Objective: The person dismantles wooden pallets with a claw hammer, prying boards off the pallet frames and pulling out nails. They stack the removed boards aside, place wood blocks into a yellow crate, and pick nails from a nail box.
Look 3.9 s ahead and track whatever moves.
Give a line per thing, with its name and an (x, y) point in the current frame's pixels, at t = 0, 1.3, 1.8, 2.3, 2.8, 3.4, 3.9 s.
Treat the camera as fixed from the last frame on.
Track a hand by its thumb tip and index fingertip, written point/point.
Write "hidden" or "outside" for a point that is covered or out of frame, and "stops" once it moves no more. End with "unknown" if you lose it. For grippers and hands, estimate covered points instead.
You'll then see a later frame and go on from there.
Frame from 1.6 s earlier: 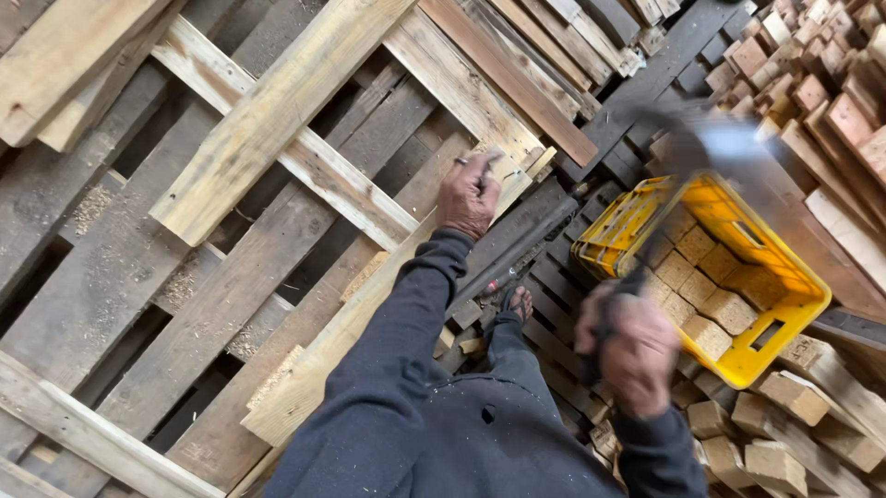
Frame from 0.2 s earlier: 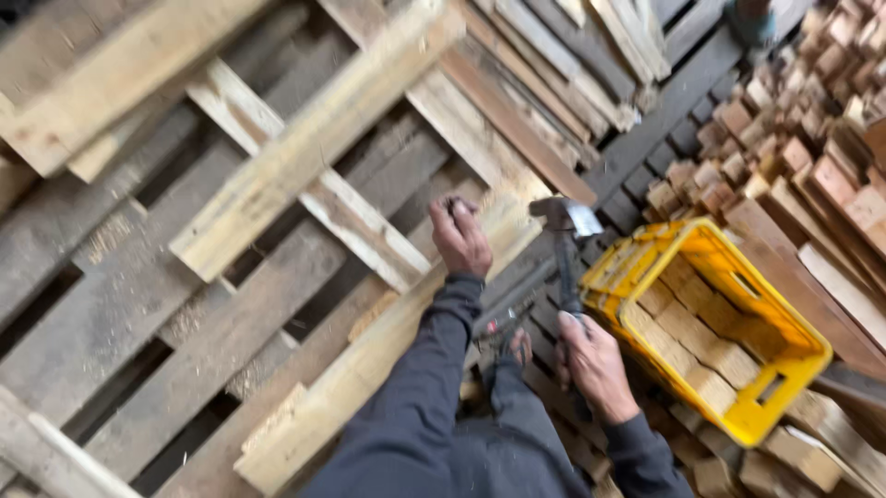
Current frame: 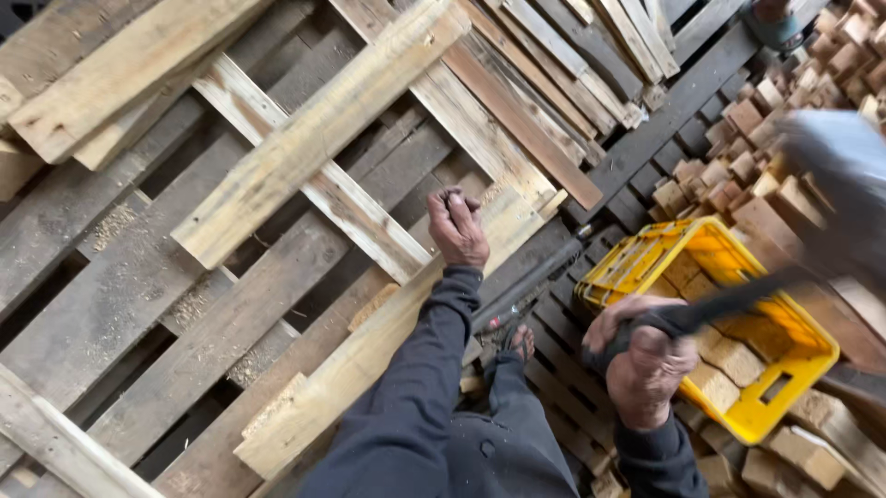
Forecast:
claw hammer: (755, 288) (533, 290) (537, 290) (555, 291) (768, 385) (727, 382) (772, 403)
handful of nails: (451, 198) (476, 308) (458, 230) (484, 224) (443, 203) (434, 202) (434, 200)
left hand: (456, 193)/(461, 190) (471, 277)/(479, 279) (483, 225)/(480, 233) (499, 223)/(494, 213) (444, 211)/(445, 189) (438, 210)/(438, 195) (434, 205)/(428, 187)
right hand: (634, 338)/(619, 322) (528, 326)/(527, 345) (534, 339)/(534, 356) (545, 348)/(539, 355) (675, 404)/(633, 357) (624, 368)/(596, 336) (653, 333)/(612, 312)

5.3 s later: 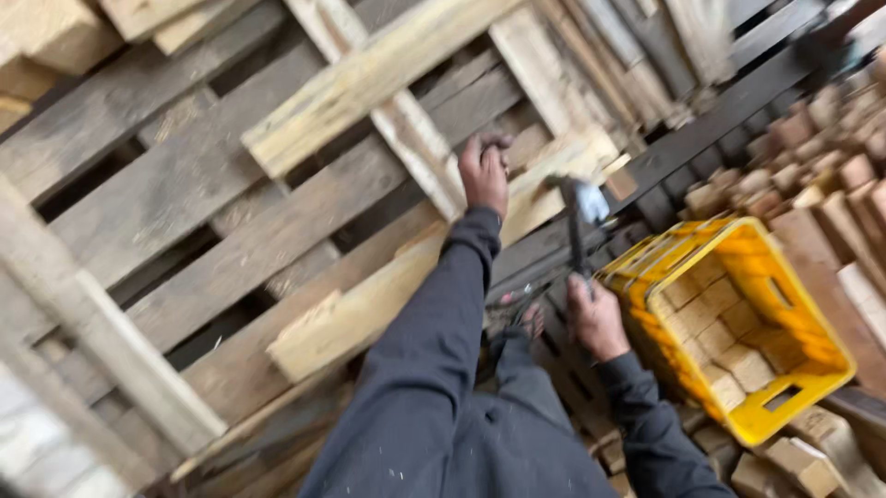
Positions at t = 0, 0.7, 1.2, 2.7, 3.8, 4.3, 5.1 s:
claw hammer: (577, 242) (465, 181) (479, 198) (479, 198) (479, 198) (479, 198) (495, 201)
pale wooden plank: (432, 263) (446, 254) (458, 246) (467, 248) (453, 248) stops
left hand: (495, 138)/(504, 129) (441, 292)/(404, 246) (435, 302)/(401, 243) (439, 306)/(404, 256) (369, 252)/(347, 228) (359, 251)/(345, 243) (407, 228)/(406, 226)
right hand: (574, 280)/(574, 301) (502, 235)/(512, 205) (416, 303)/(469, 258) (417, 305)/(468, 263) (543, 273)/(552, 261) (585, 242)/(561, 246) (508, 272)/(517, 256)

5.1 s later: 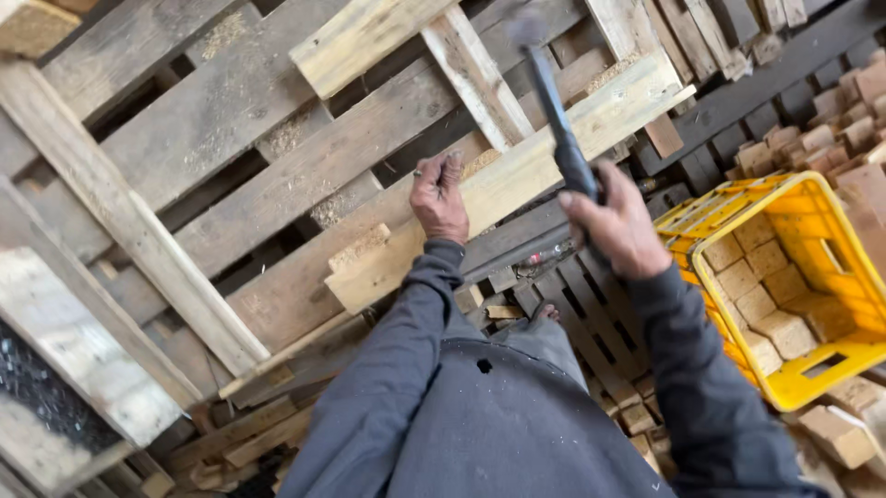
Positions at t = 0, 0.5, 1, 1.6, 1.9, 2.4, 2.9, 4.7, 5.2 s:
claw hammer: (559, 125) (616, 300) (573, 250) (724, 281) (616, 224) (575, 239) (595, 224) (390, 157) (382, 156)
left hand: (457, 159)/(456, 158) (508, 183)/(505, 175) (521, 190)/(519, 182) (486, 183)/(481, 140) (470, 180)/(447, 130) (471, 176)/(442, 125) (464, 172)/(436, 122) unknown
right hand: (566, 202)/(575, 188) (590, 354)/(596, 357) (560, 309)/(563, 314) (626, 333)/(617, 314) (619, 285)/(616, 296) (589, 283)/(589, 296) (608, 283)/(602, 294) (452, 196)/(450, 159) (453, 202)/(446, 163)

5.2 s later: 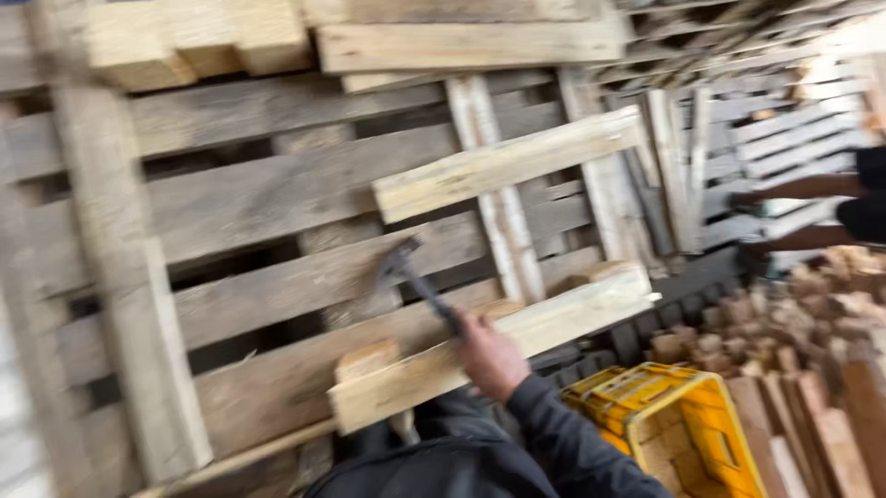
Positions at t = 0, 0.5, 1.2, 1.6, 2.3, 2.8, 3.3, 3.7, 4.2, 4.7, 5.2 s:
claw hammer: (432, 297) (419, 285) hidden hidden hidden hidden (155, 342) (155, 342) (352, 324) (467, 313) (539, 459)
handful of nails: hidden hidden hidden hidden outside outside outside (85, 305) (379, 285) (408, 369) (453, 348)
right hand: (461, 343)/(462, 308) (456, 308)/(455, 276) outside outside outside outside outside (112, 292)/(122, 297) (408, 301)/(409, 283) (484, 376)/(495, 381) (491, 496)/(496, 490)

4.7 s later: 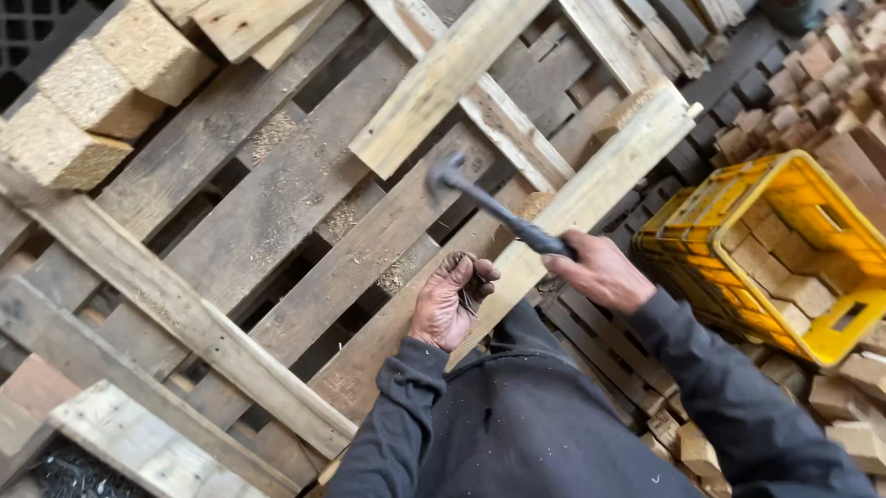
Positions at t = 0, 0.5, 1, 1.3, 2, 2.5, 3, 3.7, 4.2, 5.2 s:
claw hammer: (501, 213) (634, 315) (599, 297) (642, 293) (610, 289) (604, 290) (607, 288) (614, 271) (594, 349) (552, 362)
pale wooden plank: (561, 221) (561, 221) (561, 221) (561, 221) (561, 221) (561, 221) (561, 221) (561, 221) (546, 204) (549, 200)
handful of nails: (471, 290) (505, 249) (507, 233) (523, 234) (474, 209) (465, 210) (469, 206) hidden hidden hidden
left hand: (462, 261)/(472, 259) (519, 244)/(518, 246) (526, 228)/(518, 222) (538, 230)/(532, 222) (477, 199)/(475, 194) (469, 201)/(467, 200) (468, 197)/(465, 191) (377, 309)/(381, 313) (420, 310)/(411, 312) (424, 313)/(386, 282)
right hand: (547, 262)/(560, 261) (601, 361)/(603, 353) (588, 339)/(589, 344) (622, 351)/(611, 346) (613, 312)/(613, 323) (619, 310)/(617, 318) (609, 308)/(610, 321) (610, 300)/(610, 314) (597, 350)/(601, 360) (559, 357)/(564, 373)

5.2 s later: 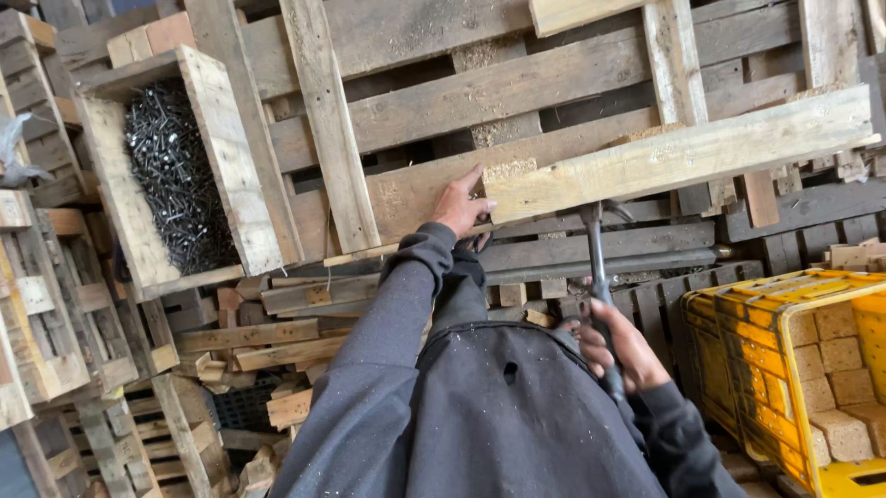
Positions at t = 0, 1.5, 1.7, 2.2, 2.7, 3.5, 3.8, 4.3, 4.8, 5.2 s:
claw hammer: (599, 284) (580, 148) (580, 146) (562, 200) (563, 199) (604, 251) (595, 254) (585, 243) (510, 252) (524, 277)
handful of nails: hidden hidden hidden hidden hidden (459, 235) (473, 236) (469, 239) (398, 246) (415, 240)
left hand: (497, 201)/(479, 158) (494, 234)/(483, 177) (495, 234)/(483, 178) (500, 233)/(487, 178) (504, 233)/(488, 179) (446, 212)/(456, 215) (465, 207)/(475, 207) (453, 212)/(461, 204) (378, 227)/(382, 224) (391, 214)/(408, 225)
right hand: (596, 304)/(591, 321) (595, 191)/(609, 168) (593, 191)/(608, 170) (578, 213)/(575, 230) (578, 221)/(570, 228) (605, 303)/(604, 300) (595, 302)/(595, 305) (596, 297)/(604, 287) (536, 296)/(549, 272) (555, 327)/(563, 305)

